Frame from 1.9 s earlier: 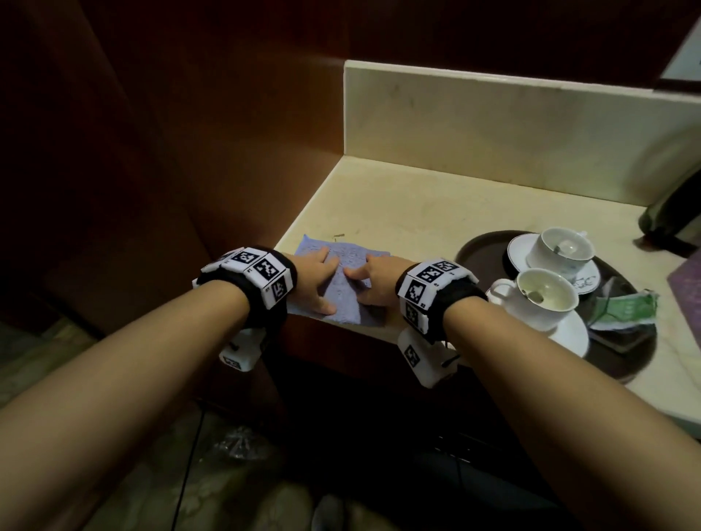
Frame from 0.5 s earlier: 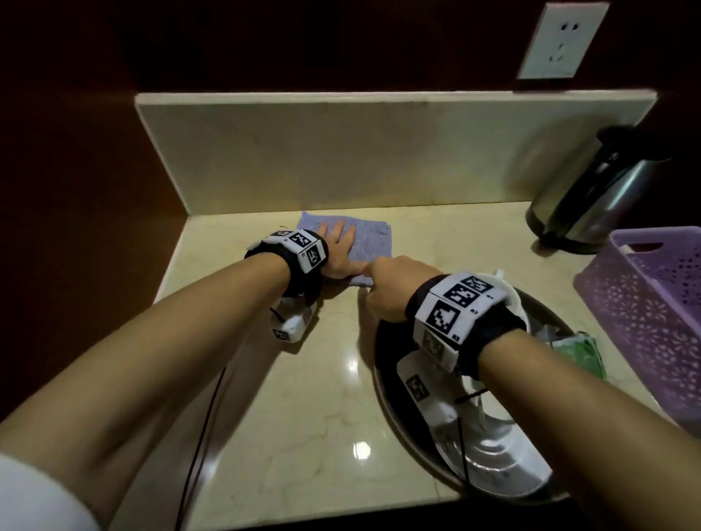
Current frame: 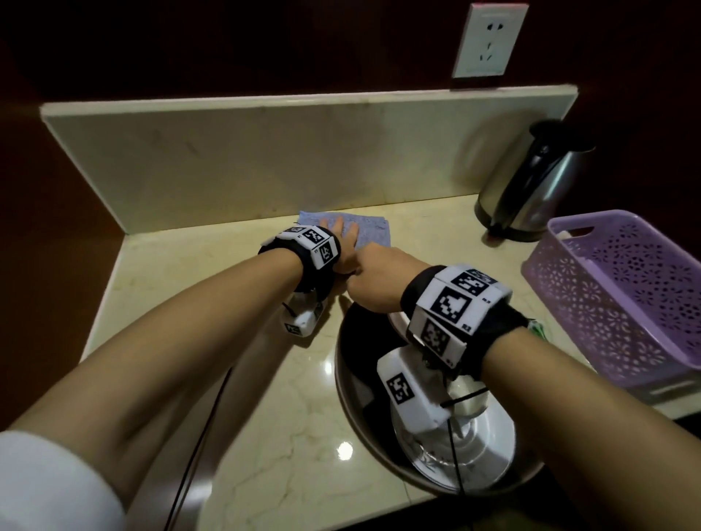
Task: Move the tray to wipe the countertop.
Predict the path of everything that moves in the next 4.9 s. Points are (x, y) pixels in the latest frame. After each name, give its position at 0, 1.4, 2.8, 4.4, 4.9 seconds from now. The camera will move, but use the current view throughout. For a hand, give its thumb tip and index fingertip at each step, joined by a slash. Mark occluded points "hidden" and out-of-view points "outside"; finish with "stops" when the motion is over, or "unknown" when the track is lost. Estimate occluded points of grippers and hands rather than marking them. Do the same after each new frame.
blue-purple cloth towel: (356, 234) (342, 232) (342, 232) (342, 232) (349, 233)
round brown tray with teacups: (433, 400) (441, 395) (358, 377) (223, 288) (218, 289)
left hand: (352, 266)/(349, 221) (338, 380)/(330, 416) (242, 353)/(225, 386) unknown
right hand: (354, 280)/(347, 270) (488, 366)/(455, 347) (446, 339)/(455, 349) (299, 258)/(313, 264) (328, 262)/(321, 237)

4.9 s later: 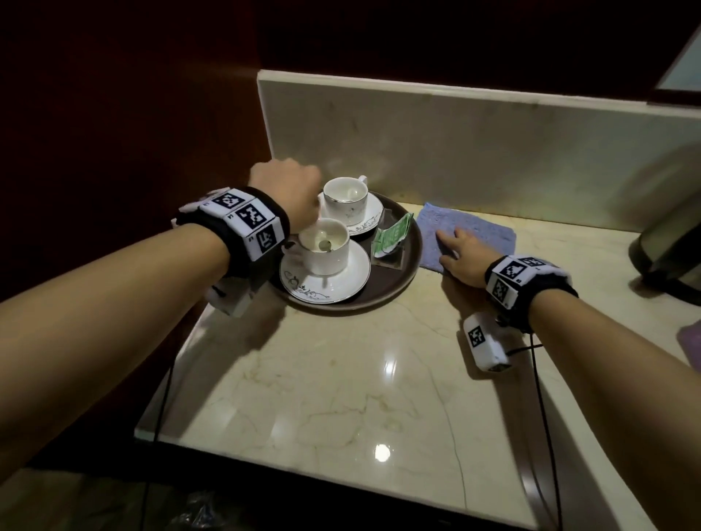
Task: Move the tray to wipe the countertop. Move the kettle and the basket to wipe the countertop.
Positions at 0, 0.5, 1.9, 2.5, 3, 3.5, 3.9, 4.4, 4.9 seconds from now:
blue-purple cloth towel: (469, 234) (486, 265) (465, 442) (635, 447) (627, 382) (592, 328) (577, 278) (583, 249) (581, 252)
left hand: (315, 192)/(302, 193) (449, 285)/(442, 273) outside/(454, 448) outside/(637, 449) outside/(652, 386) (644, 382)/(616, 322) (615, 314)/(590, 266) (611, 276)/(591, 237) (610, 278)/(602, 241)
right hand: (440, 256)/(440, 230) (471, 305)/(462, 268) (477, 525)/(471, 450) outside/(657, 450) (664, 487)/(638, 402) (681, 454)/(646, 381) (629, 377)/(630, 330) (645, 329)/(638, 303) outside

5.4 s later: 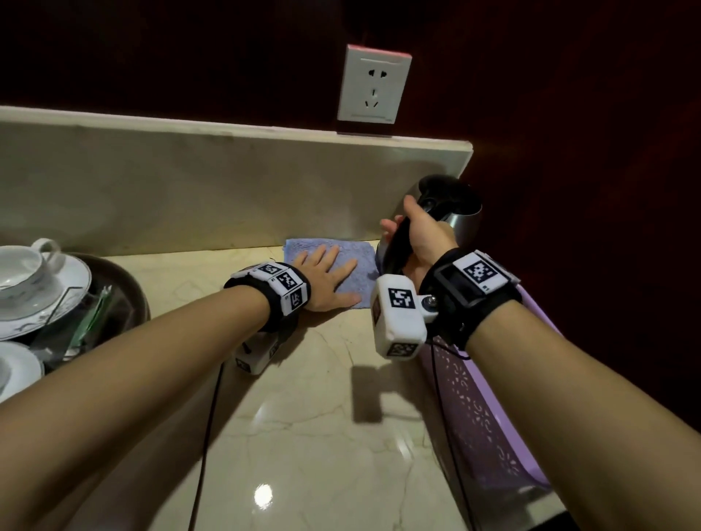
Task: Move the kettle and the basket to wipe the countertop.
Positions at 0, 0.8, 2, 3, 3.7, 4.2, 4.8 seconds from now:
blue-purple cloth towel: (337, 268) (368, 272) (389, 258) (356, 317) (336, 314) (336, 317) (339, 399)
steel electric kettle: (429, 221) (441, 201) (454, 207) (429, 232) (433, 236) stops
purple plastic basket: (487, 405) (487, 405) (487, 405) (487, 405) (487, 405) (487, 405) (518, 395)
left hand: (357, 294)/(352, 258) (377, 301)/(380, 267) (422, 315)/(423, 296) (358, 356)/(372, 315) (343, 351)/(353, 308) (345, 354)/(351, 312) (355, 445)/(359, 388)
right hand: (401, 203)/(394, 221) (437, 183)/(432, 195) (467, 189)/(465, 207) (437, 219)/(432, 232) (434, 230)/(427, 245) (476, 272)/(474, 281) (474, 471)/(480, 457)

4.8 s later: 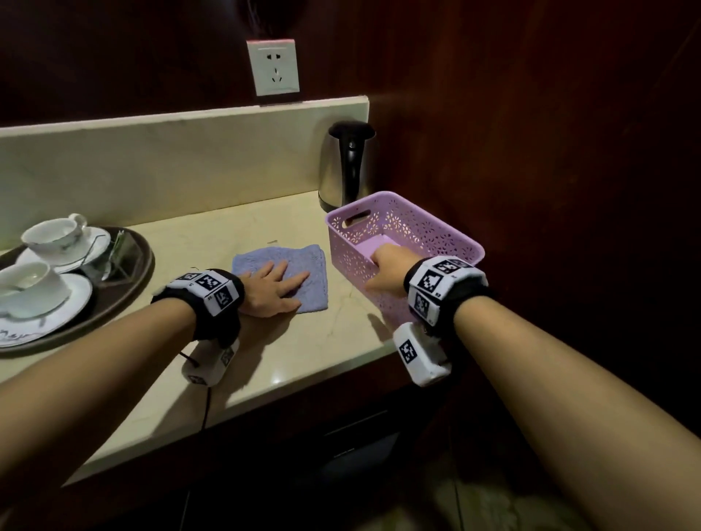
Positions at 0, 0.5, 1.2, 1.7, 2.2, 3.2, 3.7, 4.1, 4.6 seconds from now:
blue-purple cloth towel: (287, 276) (291, 270) (380, 285) (362, 310) (355, 285) (376, 240) (391, 227) (402, 248) (411, 283)
purple plastic basket: (400, 243) (404, 233) (472, 275) (462, 288) (480, 333) (462, 320) (451, 309) (475, 334) (500, 385)
left hand: (300, 299)/(304, 272) (304, 291)/(305, 261) (387, 307)/(401, 280) (344, 328)/(377, 311) (370, 330)/(387, 302) (401, 282)/(404, 258) (393, 264)/(393, 238) (389, 287)/(395, 267) (417, 351)/(440, 324)
right hand: (366, 283)/(373, 279) (387, 268)/(390, 279) (432, 303)/(436, 312) (427, 306)/(423, 311) (449, 350)/(450, 364) (447, 344)/(455, 361) (449, 343)/(455, 358) (476, 360)/(490, 379) (495, 418)/(497, 428)

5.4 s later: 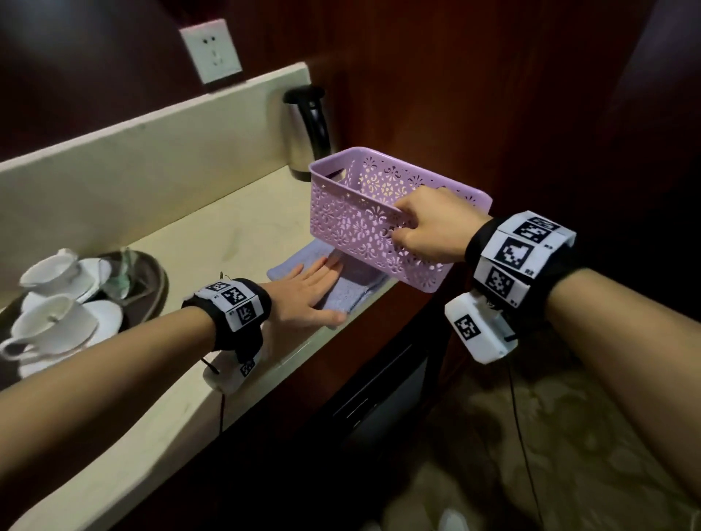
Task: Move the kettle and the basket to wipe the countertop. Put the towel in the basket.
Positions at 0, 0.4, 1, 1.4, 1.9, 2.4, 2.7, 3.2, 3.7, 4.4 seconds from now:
blue-purple cloth towel: (334, 280) (297, 294) (303, 310) (303, 309) (293, 302) (322, 278) (314, 283) (310, 286) (311, 280) (313, 261)
purple plastic basket: (392, 216) (322, 222) (288, 237) (323, 247) (358, 249) (401, 176) (403, 168) (404, 168) (402, 167) (420, 160)
left hand: (347, 319)/(342, 265) (317, 315)/(293, 285) (270, 311)/(263, 312) (274, 306)/(267, 299) (264, 309)/(260, 309) (306, 267)/(297, 263) (297, 267)/(277, 264) (285, 267)/(260, 269) (292, 265)/(264, 276) (307, 232)/(293, 234)
right hand: (401, 236)/(409, 241) (328, 239)/(333, 246) (293, 277)/(290, 265) (340, 277)/(337, 275) (380, 271)/(370, 271) (392, 206)/(392, 208) (388, 201)/(387, 200) (385, 202)/(383, 203) (371, 195)/(373, 183) (323, 213)/(322, 188)

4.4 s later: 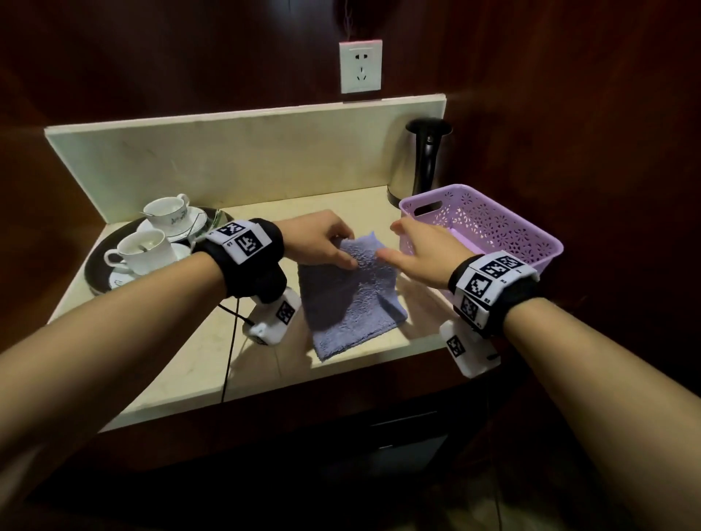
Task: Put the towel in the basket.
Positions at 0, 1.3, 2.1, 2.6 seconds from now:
blue-purple cloth towel: (350, 293) (446, 233) (438, 263) (436, 255)
left hand: (357, 264)/(343, 260) (440, 197)/(431, 183) (426, 246)/(435, 237) (425, 231)/(436, 222)
right hand: (379, 252)/(393, 226) (480, 232)/(490, 224) (444, 259)/(448, 253) (435, 237)/(442, 234)

